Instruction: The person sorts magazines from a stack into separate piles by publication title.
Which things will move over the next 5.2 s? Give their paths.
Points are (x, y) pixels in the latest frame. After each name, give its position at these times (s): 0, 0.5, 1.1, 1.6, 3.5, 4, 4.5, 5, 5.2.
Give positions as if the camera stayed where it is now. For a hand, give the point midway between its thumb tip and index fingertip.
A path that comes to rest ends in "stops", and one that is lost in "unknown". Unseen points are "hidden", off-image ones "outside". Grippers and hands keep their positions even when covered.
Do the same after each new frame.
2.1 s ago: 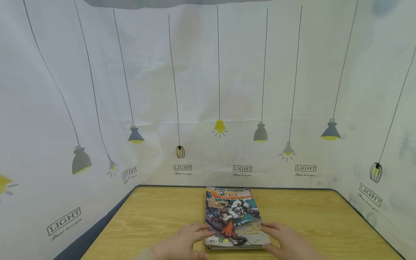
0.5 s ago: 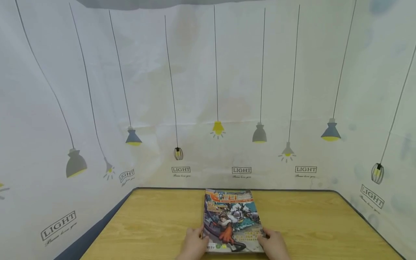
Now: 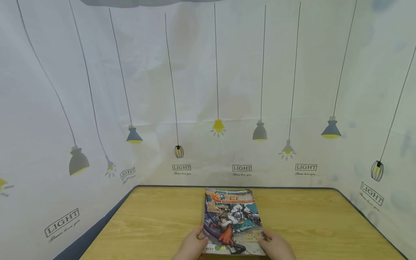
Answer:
comic magazine with orange title: (231, 219) (232, 220) (222, 216) (193, 207) (172, 215) stops
purple illustrated magazine: hidden hidden (237, 217) (237, 217) (237, 217) (237, 217) (237, 217) (227, 222) (229, 222)
left hand: (207, 226) (207, 229) (194, 225) (168, 217) (148, 221) (186, 218) (205, 223) (208, 226) (209, 227)
right hand: (259, 232) (262, 235) (250, 228) (222, 216) (197, 226) (229, 215) (254, 217) (257, 227) (256, 228)

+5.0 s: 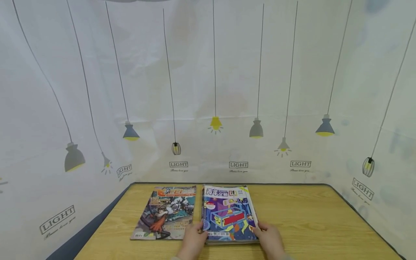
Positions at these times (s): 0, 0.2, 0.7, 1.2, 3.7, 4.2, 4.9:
purple illustrated magazine: (229, 212) (230, 211) (230, 214) (230, 218) (287, 212) stops
left hand: (206, 222) (206, 222) (206, 227) (205, 233) (270, 227) unknown
right hand: (253, 222) (252, 223) (252, 226) (252, 232) (317, 226) (318, 226) (299, 217)

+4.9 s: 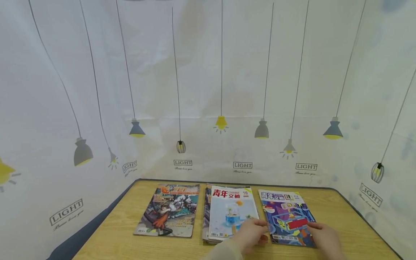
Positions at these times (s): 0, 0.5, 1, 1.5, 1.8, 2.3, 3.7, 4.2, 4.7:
white magazine with red title: (234, 211) (234, 211) (234, 211) (235, 213) (235, 212) (235, 212) (235, 222) (239, 222) (257, 217)
left hand: (266, 221) (239, 212) (214, 213) (210, 223) (211, 225) (212, 227) (211, 239) (215, 238) (232, 231)
right hand: (302, 220) (273, 218) (259, 221) (257, 226) (257, 227) (257, 228) (261, 240) (265, 239) (283, 235)

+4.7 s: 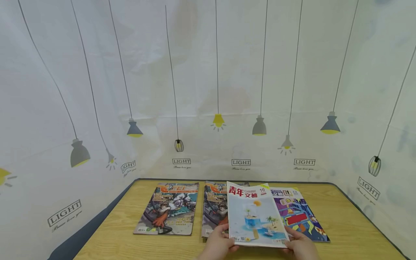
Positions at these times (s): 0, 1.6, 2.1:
white magazine with red title: (255, 213) (293, 213) hidden
left hand: (232, 228) (275, 230) unknown
right hand: (282, 230) (324, 230) unknown

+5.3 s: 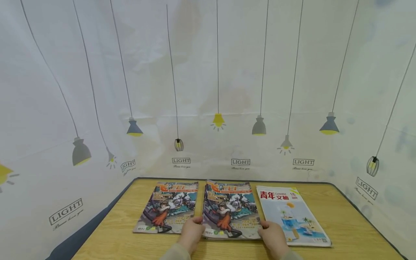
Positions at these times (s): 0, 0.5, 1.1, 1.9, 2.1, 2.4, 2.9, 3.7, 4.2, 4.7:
comic magazine with orange title: (230, 208) (231, 212) (232, 216) (231, 214) (228, 213) (217, 210) (191, 205) (171, 211) stops
left hand: (205, 219) (205, 223) (204, 229) (202, 230) (199, 228) (189, 224) (163, 220) (143, 224) (140, 223) (138, 222)
right hand: (256, 224) (258, 229) (260, 233) (261, 234) (258, 231) (247, 226) (218, 217) (195, 221) (192, 225) unknown

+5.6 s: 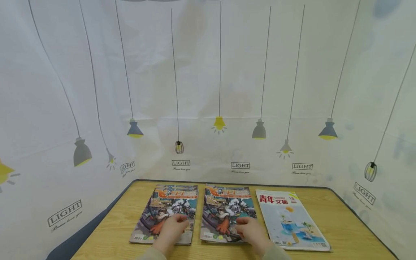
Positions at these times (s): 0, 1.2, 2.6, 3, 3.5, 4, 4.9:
comic magazine with orange title: (229, 212) (229, 212) (229, 220) (227, 218) (212, 214) (191, 212) (168, 220)
left hand: (190, 214) (204, 220) (202, 231) (199, 228) (184, 225) (164, 224) (141, 227)
right hand: (236, 218) (255, 227) (258, 236) (256, 234) (240, 229) (219, 224) (193, 229)

